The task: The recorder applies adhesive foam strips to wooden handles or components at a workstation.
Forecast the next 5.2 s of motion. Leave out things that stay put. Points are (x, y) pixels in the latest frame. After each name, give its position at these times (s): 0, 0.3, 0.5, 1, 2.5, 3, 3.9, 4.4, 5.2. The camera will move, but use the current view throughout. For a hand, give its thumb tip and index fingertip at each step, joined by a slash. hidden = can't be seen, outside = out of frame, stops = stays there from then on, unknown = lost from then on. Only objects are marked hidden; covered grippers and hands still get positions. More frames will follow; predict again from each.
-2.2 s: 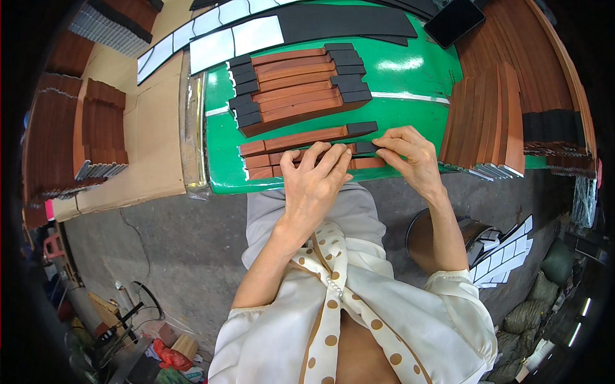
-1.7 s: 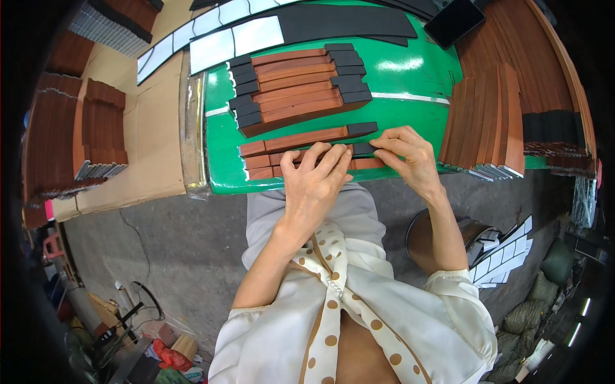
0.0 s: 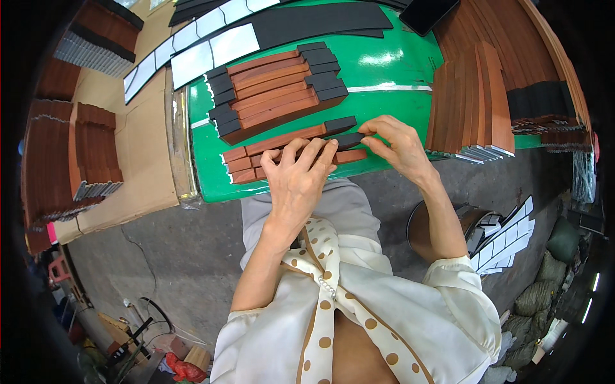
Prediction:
small black foam pad: hidden hidden hidden hidden hidden hidden (281, 50) outside (318, 167)
right hand: (365, 142)/(366, 130) (364, 143)/(364, 132) (364, 143)/(365, 132) (357, 138)/(363, 132) (284, 52)/(267, 51) (289, 53)/(272, 46) (286, 54)/(276, 47) outside (345, 162)/(338, 148)

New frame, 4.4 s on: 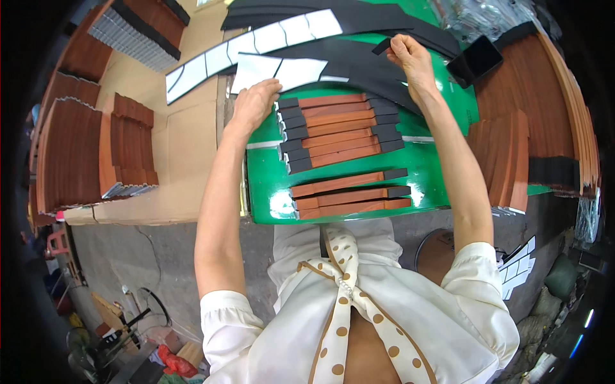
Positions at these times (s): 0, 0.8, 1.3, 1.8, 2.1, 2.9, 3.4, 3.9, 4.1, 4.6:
small black foam pad: (381, 46) (384, 225) (380, 253) (415, 219) (405, 210) (400, 206) stops
left hand: (275, 98)/(279, 87) (358, 227)/(354, 222) (361, 249)/(358, 244) (366, 220)/(371, 208) (378, 211)/(377, 202) (379, 211)/(379, 202) (380, 210)/(384, 202) stops
right hand: (388, 41)/(385, 45) (399, 215)/(393, 200) (393, 253)/(386, 244) (411, 221)/(414, 207) (406, 212)/(408, 200) (403, 208)/(404, 197) (402, 211)/(403, 197) (403, 208)/(403, 194) stops

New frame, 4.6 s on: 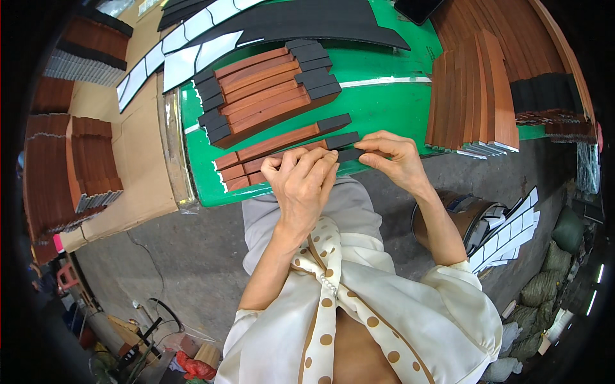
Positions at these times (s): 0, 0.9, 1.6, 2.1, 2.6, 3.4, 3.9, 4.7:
black foam sheet with white backing: (274, 26) (274, 26) (274, 26) (274, 26) (264, 29) (259, 31) (249, 42) (243, 39)
left hand: (334, 166)/(333, 155) (334, 168)/(344, 154) (332, 166)/(338, 148) (230, 202)/(220, 192) (196, 90)/(190, 73) (189, 86)/(190, 73) (216, 45)/(217, 32) (231, 40)/(226, 29)
right hand: (361, 159)/(357, 145) (357, 161)/(355, 148) (359, 154)/(363, 140) (380, 147)/(378, 138) (257, 43)/(263, 39) (279, 42)/(262, 38) (276, 0)/outside outside

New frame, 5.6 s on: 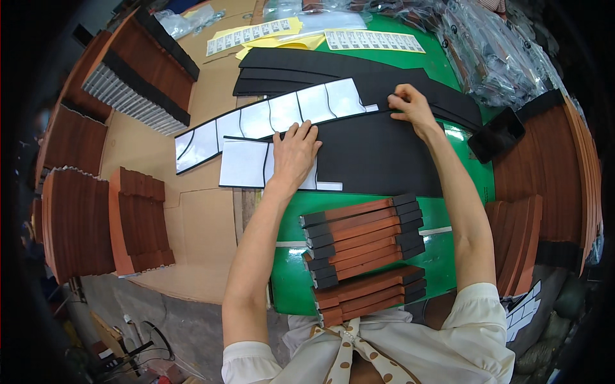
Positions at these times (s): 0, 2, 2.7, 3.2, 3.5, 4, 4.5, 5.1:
small black foam pad: (386, 106) (340, 124) (341, 124) (315, 112) (296, 137) (286, 304) (301, 358) (278, 295)
small black foam pad: hidden (362, 102) (348, 116) (324, 109) (314, 124) (308, 285) (314, 342) (287, 277)
small black foam pad: hidden hidden hidden (382, 99) (362, 157) (358, 317) (346, 341) (340, 292)
left hand: (315, 142)/(313, 126) (335, 139)/(341, 115) (333, 141)/(332, 131) (321, 129)/(319, 120) (338, 161)/(325, 132) (340, 317)/(317, 289) (344, 345)/(336, 340) (315, 298)/(309, 288)
right hand: (385, 103)/(390, 97) (374, 101)/(373, 91) (363, 103)/(369, 95) (392, 89)/(396, 82) (379, 160)/(388, 145) (379, 317)/(373, 311) (356, 340)/(352, 339) (346, 298)/(344, 289)

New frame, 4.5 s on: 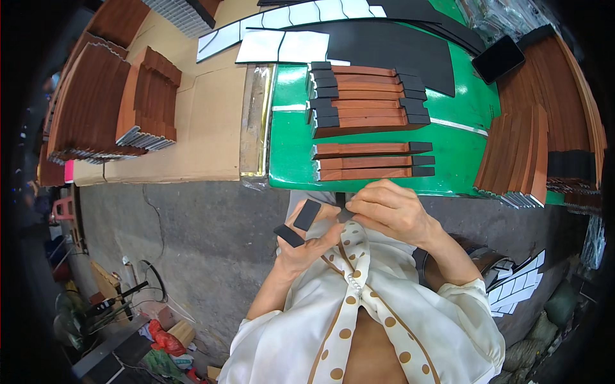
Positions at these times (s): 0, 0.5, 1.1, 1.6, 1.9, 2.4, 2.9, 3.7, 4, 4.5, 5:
small black foam pad: (288, 235) (275, 156) (284, 149) (284, 150) (284, 148) (287, 148) (294, 147) (291, 146) (291, 146) (299, 151) (307, 152)
small black foam pad: (307, 214) (288, 134) (299, 130) (298, 131) (300, 129) (302, 131) (311, 131) (307, 131) (307, 130) (317, 137) (322, 150)
small black foam pad: (345, 215) (340, 149) (330, 151) (329, 152) (329, 151) (328, 153) (330, 151) (329, 151) (329, 151) (329, 151) (335, 149)
left hand: (342, 226)/(333, 211) (314, 162)/(309, 149) (322, 160)/(308, 136) (322, 161)/(306, 133) (322, 159)/(312, 135) (321, 161)/(314, 144) (326, 159)/(316, 138) (326, 161)/(312, 128) (326, 161)/(313, 130) (326, 162)/(318, 147) (320, 157)/(320, 151)
right hand: (357, 218)/(353, 206) (349, 160)/(347, 143) (345, 160)/(340, 145) stops

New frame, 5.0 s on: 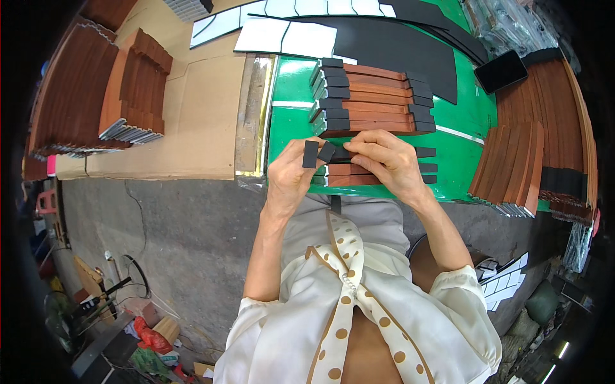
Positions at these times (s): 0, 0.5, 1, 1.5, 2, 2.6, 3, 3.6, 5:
reddish-brown wooden handle: (377, 152) (381, 152) (372, 151) (372, 140) (378, 139) stops
reddish-brown wooden handle: (371, 169) (371, 169) (371, 169) (371, 169) (371, 169) (371, 169) (377, 158) stops
small black foam pad: (428, 168) (428, 168) (428, 168) (428, 168) (428, 168) (428, 168) (427, 159) (430, 154) (430, 154)
small black foam pad: (310, 154) (314, 152) (301, 153) (304, 153) (306, 213) (275, 177) (281, 166) (288, 157) (294, 160)
small black foam pad: (327, 152) (331, 149) (318, 150) (320, 142) (338, 213) (462, 169) (454, 151) (359, 160) (340, 156)
small black foam pad: (341, 153) (342, 152) (331, 150) (340, 141) stops
left hand: (324, 159)/(324, 153) (322, 161)/(325, 147) (320, 157)/(317, 142) (315, 152)/(314, 151) (320, 214)/(327, 209) (303, 182)/(305, 161) (314, 171)/(301, 146) (323, 165)/(313, 143) (323, 166)/(315, 144)
right hand: (355, 160)/(349, 148) (354, 157)/(349, 145) (431, 148)/(426, 144) (424, 147)/(424, 134) (346, 223)/(340, 204) (456, 178)/(458, 167) (449, 160)/(448, 147) (367, 172)/(367, 154) (354, 167)/(349, 151)

